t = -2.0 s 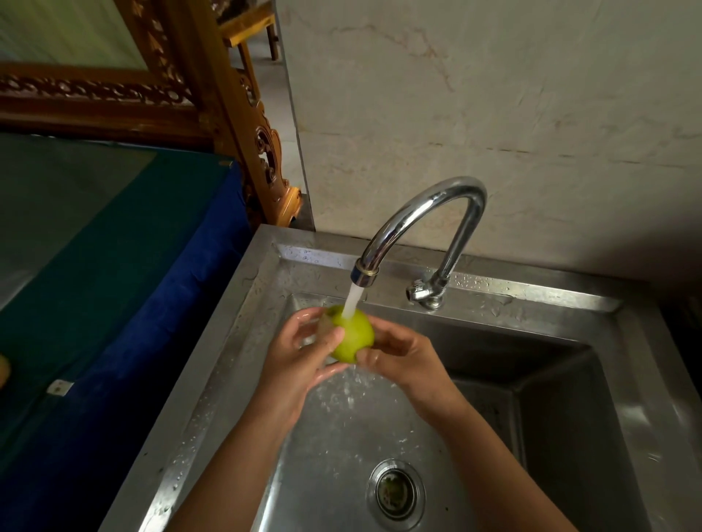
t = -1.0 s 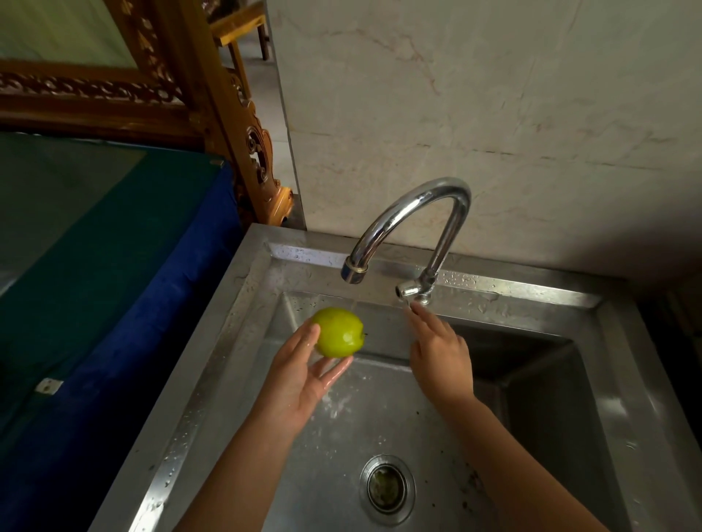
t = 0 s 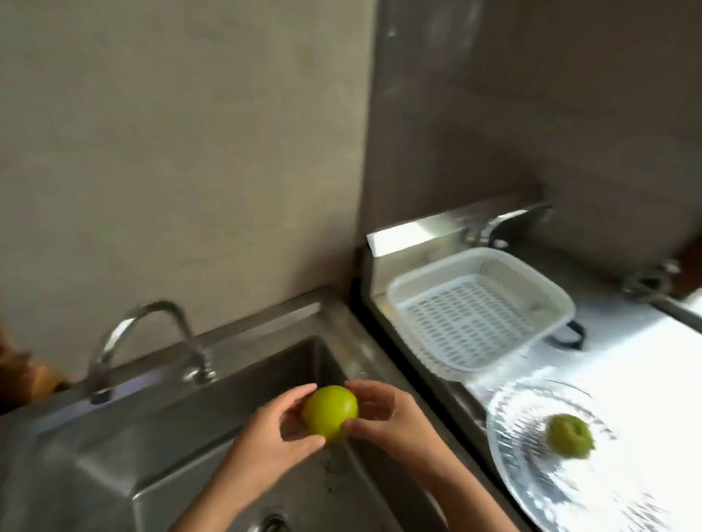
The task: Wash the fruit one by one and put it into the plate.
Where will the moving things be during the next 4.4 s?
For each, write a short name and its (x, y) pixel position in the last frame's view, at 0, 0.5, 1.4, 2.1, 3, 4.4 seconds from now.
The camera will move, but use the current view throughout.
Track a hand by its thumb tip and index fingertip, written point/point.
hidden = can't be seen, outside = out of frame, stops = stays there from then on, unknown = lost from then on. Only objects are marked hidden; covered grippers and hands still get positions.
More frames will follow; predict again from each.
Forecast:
green round fruit: (330, 411) (623, 473) (600, 477) (640, 489) hidden hidden
red-yellow apple: outside outside outside outside outside (130, 484)
left hand: (321, 446)/(319, 388) (581, 499)/(592, 449) (568, 498)/(563, 443) (446, 459)/(423, 402) outside (107, 491)/(101, 472)
right hand: (341, 435)/(342, 391) (601, 495)/(611, 455) (582, 504)/(592, 459) (497, 448)/(492, 399) outside (147, 461)/(142, 437)

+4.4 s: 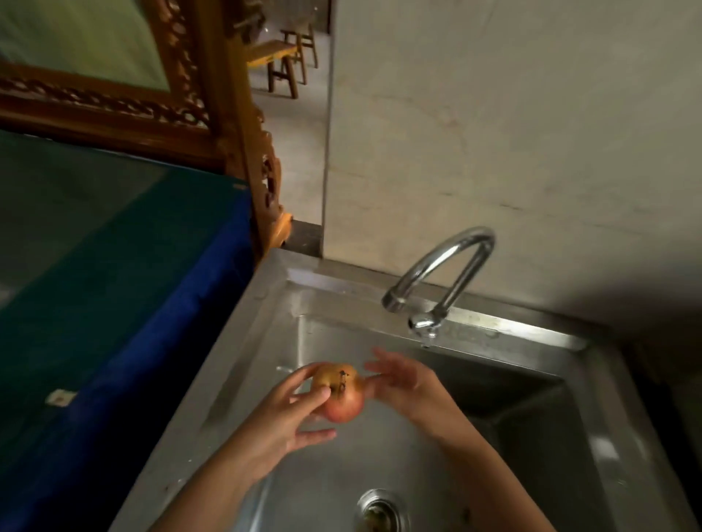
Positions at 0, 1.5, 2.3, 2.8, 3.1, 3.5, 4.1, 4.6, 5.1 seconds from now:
red-yellow apple: (338, 393) (362, 370) (381, 352) (371, 350) (372, 347) (377, 352) (376, 372) (499, 468) outside
left hand: (332, 392)/(332, 366) (349, 341)/(372, 349) (368, 337)/(370, 313) (386, 355)/(368, 326) (387, 357)/(366, 326) (368, 349)/(369, 335) (370, 364)/(373, 372) outside/(470, 414) unknown
right hand: (368, 390)/(368, 358) (376, 354)/(365, 353) (372, 343)/(363, 344) (382, 354)/(376, 324) (396, 351)/(388, 325) (431, 347)/(418, 318) (395, 410)/(407, 344) outside/(506, 424) unknown

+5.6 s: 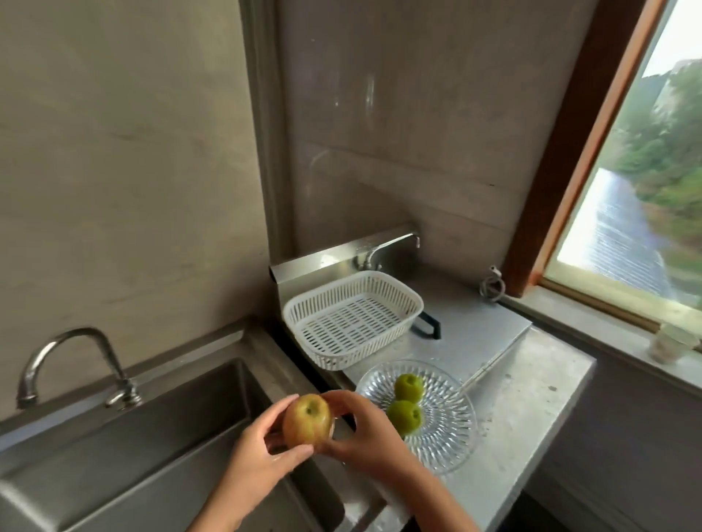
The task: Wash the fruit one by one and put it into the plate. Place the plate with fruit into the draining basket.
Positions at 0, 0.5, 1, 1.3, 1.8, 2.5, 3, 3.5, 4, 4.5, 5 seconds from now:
green round fruit: (403, 417) (403, 417) (403, 417) (403, 417) (403, 417) (403, 417) (403, 417) (393, 408) (387, 352) (352, 298) (339, 309)
smaller green round fruit: (409, 388) (409, 388) (409, 388) (409, 388) (409, 388) (409, 388) (409, 388) (398, 381) (392, 327) (360, 281) (347, 294)
red-yellow apple: (308, 422) (432, 384) (441, 405) (441, 413) (439, 415) (436, 416) (436, 416) (431, 405) (426, 349) (384, 298) (367, 307)
clear glass plate: (417, 415) (417, 415) (417, 415) (417, 415) (417, 415) (417, 415) (421, 417) (417, 404) (413, 355) (373, 302) (358, 311)
left hand: (311, 459)/(305, 403) (447, 408)/(423, 367) (457, 420)/(423, 388) (458, 421)/(424, 392) (457, 425)/(422, 398) (439, 425)/(412, 399) (376, 448)/(349, 426) (372, 438)/(347, 412) (364, 381)/(340, 356) (331, 320)/(312, 303) (323, 329)/(305, 315)
right hand: (311, 444)/(317, 398) (447, 399)/(437, 368) (459, 414)/(441, 386) (460, 421)/(437, 394) (458, 422)/(435, 395) (459, 389)/(446, 368) (453, 386)/(439, 371) (454, 376)/(436, 359) (452, 328)/(434, 312) (415, 286)/(399, 275) (397, 296)/(383, 287)

